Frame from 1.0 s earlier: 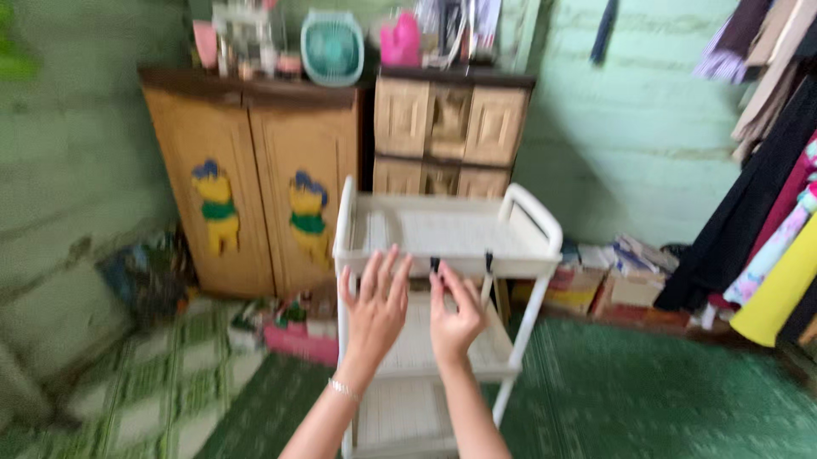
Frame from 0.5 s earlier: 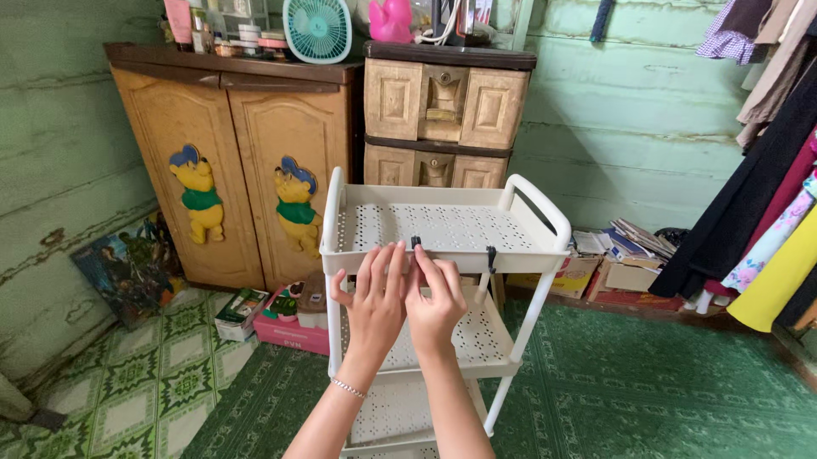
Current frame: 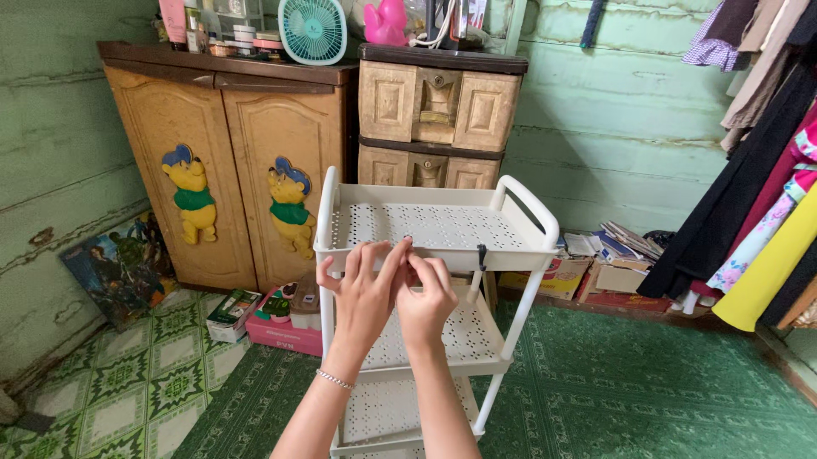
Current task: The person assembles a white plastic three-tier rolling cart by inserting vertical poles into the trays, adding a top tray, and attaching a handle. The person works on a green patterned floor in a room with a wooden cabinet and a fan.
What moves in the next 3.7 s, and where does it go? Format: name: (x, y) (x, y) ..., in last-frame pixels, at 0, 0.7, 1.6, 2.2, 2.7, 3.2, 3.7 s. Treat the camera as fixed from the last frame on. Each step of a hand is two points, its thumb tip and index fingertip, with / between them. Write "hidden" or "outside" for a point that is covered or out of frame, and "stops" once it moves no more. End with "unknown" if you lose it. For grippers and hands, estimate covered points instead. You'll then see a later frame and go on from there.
black plastic hook: (408, 252) hidden (417, 272) stops
black plastic hook: (481, 256) (481, 259) (495, 270) stops
left hand: (398, 268)/(403, 238) (386, 268)/(408, 244) (421, 365)/(372, 262) outside/(311, 363) outside (345, 394)/(426, 426) (342, 310)/(405, 361)
right hand: (404, 263)/(409, 252) (478, 266)/(487, 261) (642, 429)/(604, 285) outside/(580, 350) outside/(479, 445) (576, 371)/(545, 406) (629, 370)/(554, 397)

